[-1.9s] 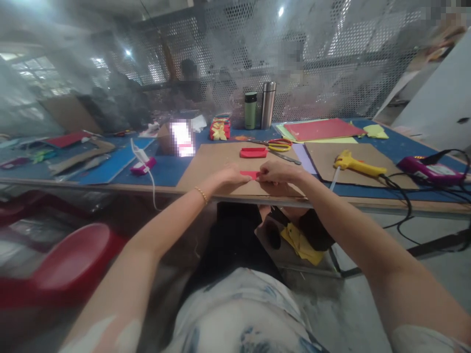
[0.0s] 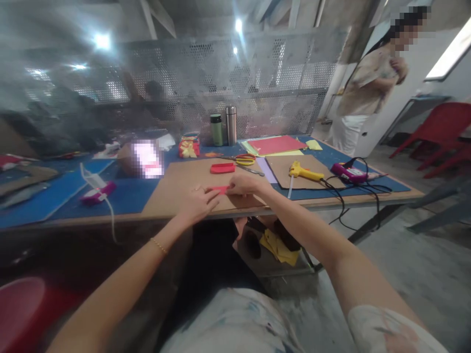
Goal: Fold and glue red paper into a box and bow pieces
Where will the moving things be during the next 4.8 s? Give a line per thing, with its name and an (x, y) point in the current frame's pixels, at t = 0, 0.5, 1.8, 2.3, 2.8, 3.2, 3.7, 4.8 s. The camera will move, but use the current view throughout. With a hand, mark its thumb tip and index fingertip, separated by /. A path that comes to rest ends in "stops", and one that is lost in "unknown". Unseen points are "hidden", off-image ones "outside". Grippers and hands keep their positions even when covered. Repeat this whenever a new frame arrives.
red paper strip: (218, 190) (228, 190) (222, 191) (219, 191) (220, 191) stops
thin metal knife: (251, 172) (251, 172) (251, 172) (251, 172) (251, 173) (254, 176) hidden (259, 205)
left hand: (219, 197)/(220, 192) (221, 198)/(222, 193) (208, 202)/(201, 200) (181, 196)/(178, 198) (227, 189)/(224, 189) (229, 192)/(227, 185) (227, 193)/(231, 196) (237, 198)/(242, 196)
right hand: (227, 193)/(235, 197) (248, 192)/(256, 195) (244, 193)/(239, 197) (245, 194)/(238, 198) (255, 171)/(256, 171) (259, 179)/(258, 178) unknown

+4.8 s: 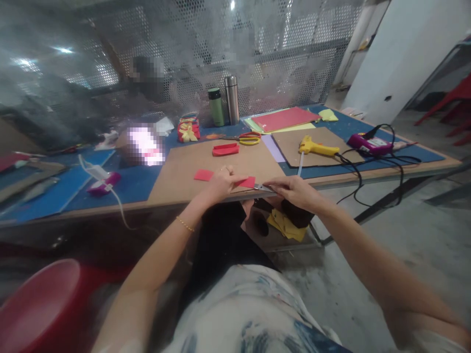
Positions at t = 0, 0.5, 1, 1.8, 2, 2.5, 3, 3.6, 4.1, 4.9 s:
red paper strip: (224, 178) (225, 179) (226, 179) (226, 179) (227, 179) (231, 186) stops
thin metal knife: (264, 187) (264, 191) (263, 191) (261, 191) (258, 192) (262, 190) (262, 192) (258, 193) (256, 193) (249, 193)
left hand: (240, 181)/(246, 179) (237, 180)/(248, 178) (232, 180)/(248, 178) (233, 178)/(248, 174) (225, 182)/(232, 179) (231, 189)/(237, 184) (229, 184)/(240, 182) (229, 184)/(241, 182) (221, 185)/(242, 179) (222, 184)/(239, 176)
right hand: (271, 187)/(259, 187) (275, 192)/(261, 191) (273, 192)/(258, 191) (266, 192)/(252, 192) (263, 192)/(254, 194) (262, 190)/(264, 194) (265, 192)/(270, 197) (261, 192)/(268, 198) (258, 192)/(264, 198) (251, 193)/(255, 197)

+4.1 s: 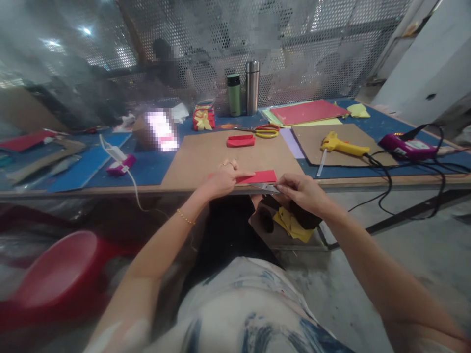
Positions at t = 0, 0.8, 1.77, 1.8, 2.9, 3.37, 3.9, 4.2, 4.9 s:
thin metal knife: (270, 187) (262, 186) (256, 187) (256, 187) (250, 188) (248, 188) (246, 188) stops
left hand: (233, 176)/(255, 172) (234, 175)/(252, 168) (229, 176)/(240, 177) (229, 176)/(239, 177) (226, 175)/(239, 178) (222, 176)/(239, 172) (216, 179)/(231, 179) (217, 179)/(230, 180) (211, 180)/(226, 180)
right hand: (272, 187)/(277, 193) (264, 187)/(268, 192) (260, 187)/(265, 191) (260, 186)/(265, 191) (253, 188)/(258, 192) (250, 188)/(255, 192) (248, 188)/(253, 194) (247, 189)/(251, 193) (246, 190)/(249, 194)

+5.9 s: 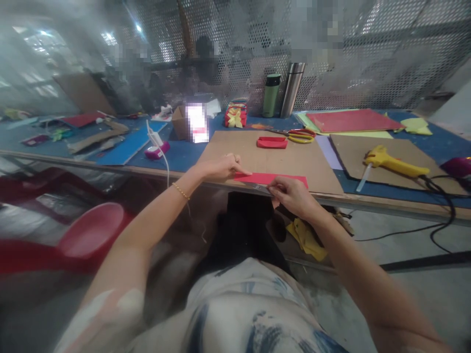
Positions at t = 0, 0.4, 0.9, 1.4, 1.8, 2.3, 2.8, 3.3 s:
thin metal knife: (264, 187) (261, 186) (260, 185) (258, 184) (257, 185) (317, 153) (314, 148) (304, 146)
right hand: (269, 190)/(269, 194) (267, 189)/(267, 193) (266, 189)/(265, 193) (265, 189)/(263, 192) (263, 191)/(264, 195) (325, 159)/(318, 157) (330, 153)/(322, 150) (318, 150)/(312, 147)

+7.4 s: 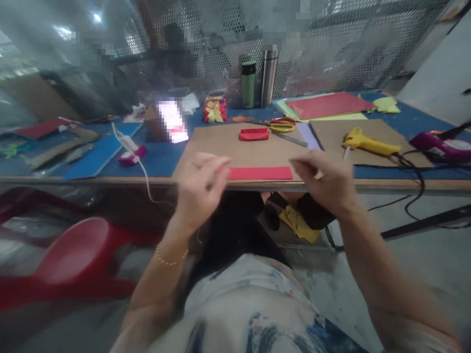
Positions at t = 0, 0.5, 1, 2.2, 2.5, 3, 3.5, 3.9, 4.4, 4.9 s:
red paper strip: (258, 174) (259, 178) (252, 165) (257, 155) (255, 159) (252, 157) (242, 157) (244, 157) (254, 158) (255, 159)
right hand: (294, 165)/(288, 166) (279, 183)/(272, 179) (268, 165)/(275, 174) (266, 151)/(267, 157) (270, 153)/(270, 156) (284, 137)/(278, 141) (260, 161)/(258, 161) (264, 158)/(264, 167) (267, 158)/(267, 166) (270, 161)/(273, 167)

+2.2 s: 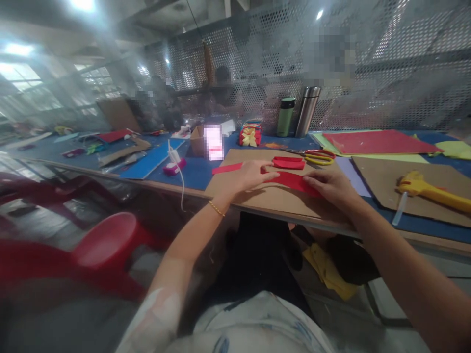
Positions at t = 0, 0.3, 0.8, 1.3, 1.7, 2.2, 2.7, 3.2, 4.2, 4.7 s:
red paper strip: (291, 181) (287, 184) (285, 183) (274, 180) (276, 181) (287, 184) stops
thin metal knife: (321, 168) (321, 168) (330, 168) (333, 172) stops
left hand: (273, 172)/(274, 170) (265, 178)/(266, 181) (263, 174)/(263, 178) (259, 171)/(264, 169) (259, 173)/(266, 175) (275, 184)/(272, 189) (267, 184)/(268, 189) (268, 182)/(268, 186) (264, 182)/(263, 183) (263, 183)/(264, 182)
right hand: (301, 179)/(300, 184) (304, 181)/(303, 183) (324, 167)/(316, 170) (293, 187)/(290, 187) (299, 186)/(297, 194) (301, 185)/(300, 194) (304, 189)/(308, 196) (307, 187)/(306, 195) (304, 186)/(308, 192) (303, 187)/(311, 193)

